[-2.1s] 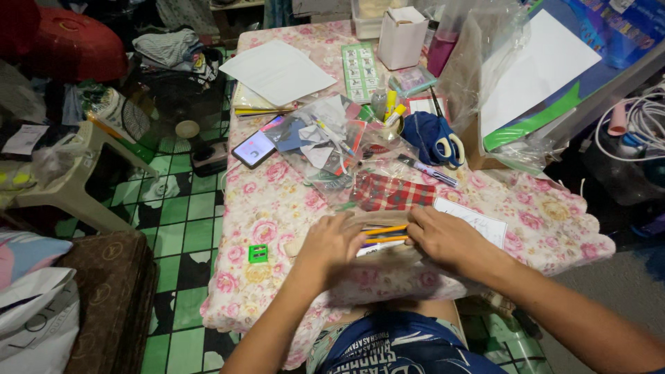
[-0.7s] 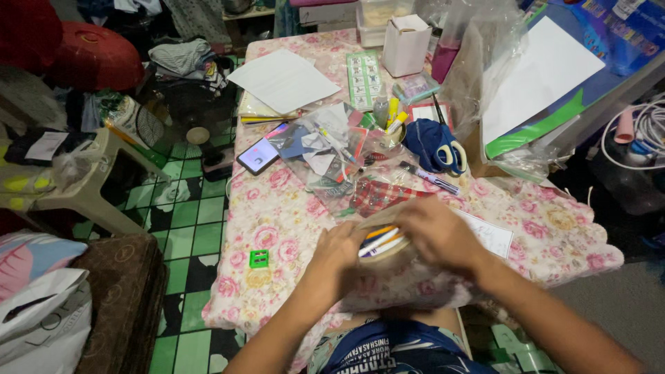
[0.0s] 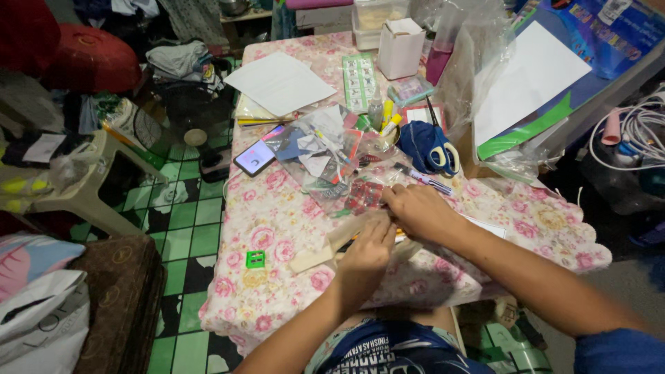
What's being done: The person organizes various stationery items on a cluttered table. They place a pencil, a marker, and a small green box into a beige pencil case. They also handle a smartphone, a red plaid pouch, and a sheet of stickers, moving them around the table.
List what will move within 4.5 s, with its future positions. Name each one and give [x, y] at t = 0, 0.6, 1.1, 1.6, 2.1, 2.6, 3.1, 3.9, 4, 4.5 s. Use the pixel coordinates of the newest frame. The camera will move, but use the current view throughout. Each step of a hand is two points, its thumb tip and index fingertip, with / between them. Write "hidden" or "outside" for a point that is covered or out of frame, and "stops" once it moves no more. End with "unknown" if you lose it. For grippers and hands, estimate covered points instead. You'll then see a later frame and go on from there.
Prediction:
beige pencil case: [372, 235] [364, 241] [363, 240] [362, 242] [362, 235] [360, 243] [370, 242] stops
green pencil sharpener: [255, 260] [255, 260] [255, 260] [255, 260] [255, 260] [302, 241] [351, 222] [345, 205] [344, 203] [272, 241]
small green and white stamp: hidden hidden hidden hidden hidden hidden [361, 130] [361, 130] [361, 130] [348, 171]
left hand: [386, 251]/[392, 224] [370, 262]/[373, 235] [376, 254]/[378, 241] [371, 254]/[371, 244] [372, 254]/[370, 228] [259, 274]/[270, 240] [357, 232]/[348, 207] [353, 207]/[356, 188] [351, 219]/[350, 187] [283, 249]/[272, 227]
right hand: [393, 220]/[392, 201] [410, 235]/[398, 222] [427, 244]/[416, 237] [423, 272]/[415, 252] [425, 247]/[409, 234] [408, 259]/[391, 243] [400, 184]/[387, 168] [374, 181]/[379, 179] [383, 147]/[393, 146] [360, 138]/[358, 132]

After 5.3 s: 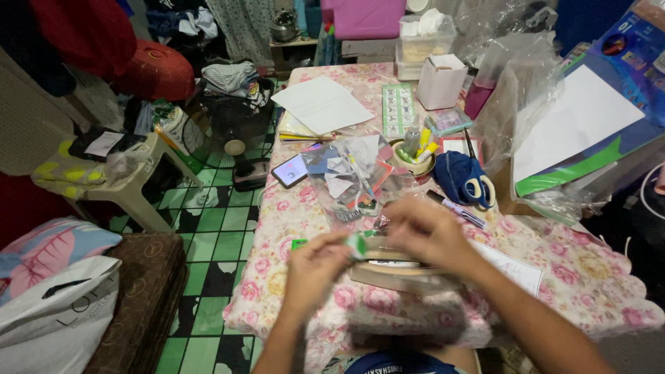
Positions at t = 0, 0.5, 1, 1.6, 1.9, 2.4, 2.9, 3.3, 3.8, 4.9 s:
small green and white stamp: [355, 245] [343, 209] [344, 61] [318, 142] [304, 172] [308, 220] [336, 259] [338, 284] [352, 319] [356, 290]
green and white ink pad: hidden hidden [356, 196] [349, 206] [335, 219] [343, 246] [350, 232] stops
clear plastic bag of paper scraps: [351, 175] [353, 172] [359, 105] [358, 151] [357, 165] stops
left hand: [348, 254]/[348, 236] [332, 201]/[341, 210] [328, 58]/[339, 66] [305, 142]/[315, 143] [293, 168]/[306, 169] [294, 216]/[305, 217] [321, 255]/[328, 244] [338, 296]/[331, 268] [349, 328]/[339, 283] [353, 309]/[349, 285]
right hand: [396, 239]/[391, 219] [395, 213]/[382, 191] [369, 215]/[368, 184] [361, 222]/[351, 184] [348, 234]/[342, 225] [375, 253]/[362, 255] [342, 267]/[325, 241] [351, 305]/[335, 274] [367, 331]/[355, 309] [364, 306]/[354, 283]

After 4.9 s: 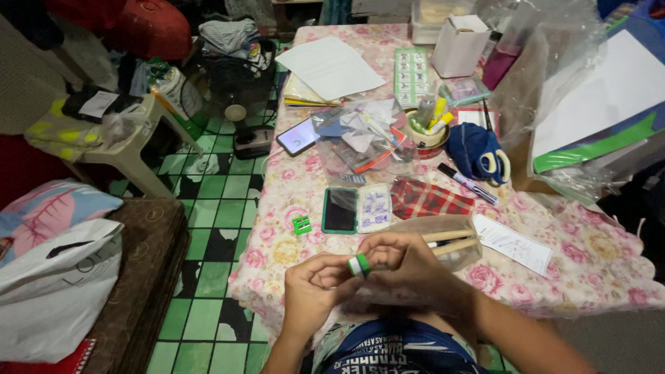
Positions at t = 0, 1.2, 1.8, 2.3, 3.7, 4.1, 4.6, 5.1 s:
small green and white stamp: [359, 265] [313, 240] [316, 231] hidden outside [663, 265] [567, 249] [503, 240]
white paper slip: [513, 245] [513, 245] [513, 245] [513, 245] [544, 230] [520, 209] [511, 254] [499, 267]
left hand: [356, 283]/[353, 260] [311, 250]/[305, 226] [319, 240]/[311, 220] [301, 239]/[285, 217] [539, 250]/[543, 237] [520, 229]/[525, 222] [524, 311]/[542, 281] [513, 323]/[539, 283]
right hand: [367, 281]/[358, 258] [331, 277]/[321, 246] [323, 247]/[318, 216] [345, 231]/[331, 214] outside outside/[663, 236] [585, 254]/[602, 231] [515, 253]/[509, 231]

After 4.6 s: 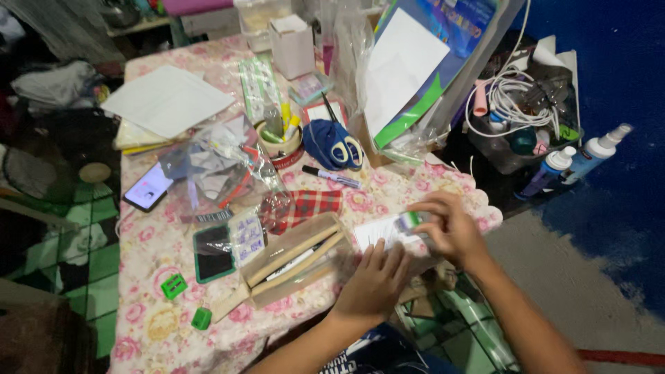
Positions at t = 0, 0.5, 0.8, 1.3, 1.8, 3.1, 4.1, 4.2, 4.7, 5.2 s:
beige pencil case: [296, 264] [296, 264] [296, 264] [296, 264] [296, 264] [296, 264] [297, 266] [298, 266] [282, 269] [271, 275]
small green and white stamp: [409, 221] [364, 230] [361, 233] [400, 191] [393, 207] [201, 318] [289, 276] [299, 267] [316, 251] hidden
white paper slip: [387, 235] [380, 247] [372, 241] [384, 234] [380, 239] [395, 237] stops
left hand: [397, 287]/[403, 255] [397, 300]/[402, 257] [395, 295]/[400, 256] [390, 304]/[398, 257] [377, 312]/[393, 270] [208, 328]/[203, 304] [291, 284]/[285, 257] [302, 271]/[292, 252] [315, 273]/[322, 248] [192, 276]/[177, 257]
right hand: [422, 221]/[427, 197] [378, 237]/[365, 221] [370, 235]/[366, 220] [412, 191]/[426, 175] [401, 216]/[423, 188] [202, 332]/[203, 296] [323, 256]/[321, 243] [334, 259]/[324, 246] [331, 257]/[328, 241] [284, 238]/[281, 231]

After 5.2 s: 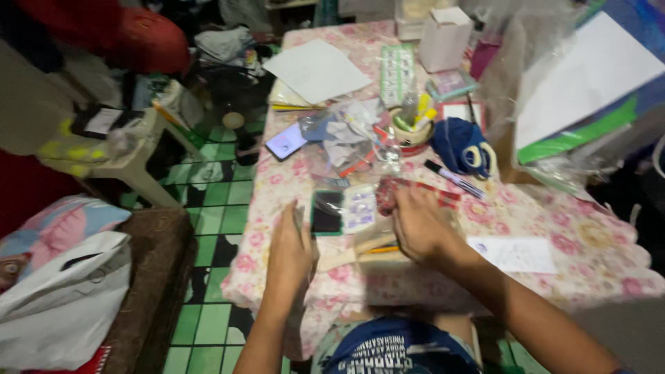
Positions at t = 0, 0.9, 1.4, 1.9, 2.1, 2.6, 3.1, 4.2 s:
beige pencil case: [390, 245] [402, 242] [402, 242] [402, 242] [402, 242] [409, 234] [417, 243] [413, 246]
green and white ink pad: [344, 210] [320, 204] [321, 210] [331, 217] [385, 213] [430, 250] [406, 240] [394, 247]
left hand: [307, 223]/[298, 202] [291, 207]/[300, 170] [283, 204]/[295, 181] [319, 237]/[311, 201] [367, 227]/[365, 194] [370, 246]/[380, 227] [384, 263]/[395, 227] [378, 259]/[386, 233]
right hand: [397, 214]/[395, 207] [329, 229]/[324, 199] [326, 237]/[320, 188] [350, 240]/[356, 166] [402, 219]/[396, 172] [463, 253]/[450, 242] [418, 246]/[426, 227] [467, 200]/[477, 195]

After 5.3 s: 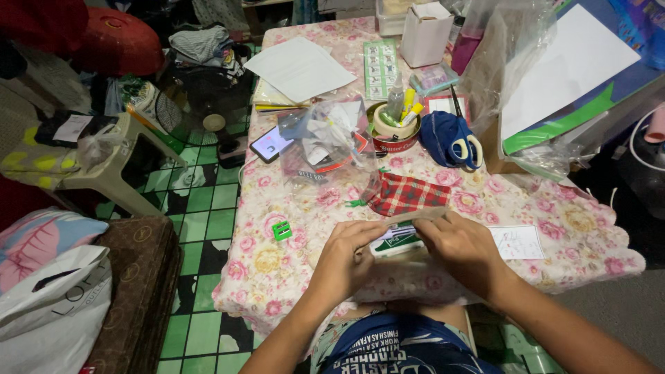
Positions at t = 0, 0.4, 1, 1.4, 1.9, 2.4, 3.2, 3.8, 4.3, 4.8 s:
green pencil sharpener: [281, 231] [283, 228] [414, 242] [409, 239] stops
clear plastic bag of paper scraps: [325, 140] [325, 140] [325, 140] [325, 140] [320, 139] [334, 39] [343, 90] stops
smartphone: [271, 143] [271, 143] [271, 143] [271, 143] [271, 143] [271, 143] [284, 136] [293, 167] [279, 172] [278, 174]
left hand: [366, 251]/[383, 228] [285, 233]/[283, 215] [413, 250]/[408, 237] [348, 219]/[344, 220] [284, 139]/[288, 130] [296, 55]/[292, 18] [282, 165]/[257, 123] [291, 194]/[293, 148] [273, 204]/[266, 162] [275, 208]/[272, 179]
right hand: [425, 238]/[419, 223] [430, 245]/[426, 224] [449, 251]/[444, 242] [414, 204]/[422, 174] [354, 143]/[344, 134] [371, 66]/[360, 46] [364, 162]/[355, 130] [373, 173]/[363, 134] [377, 179]/[368, 142] [367, 182]/[357, 145]

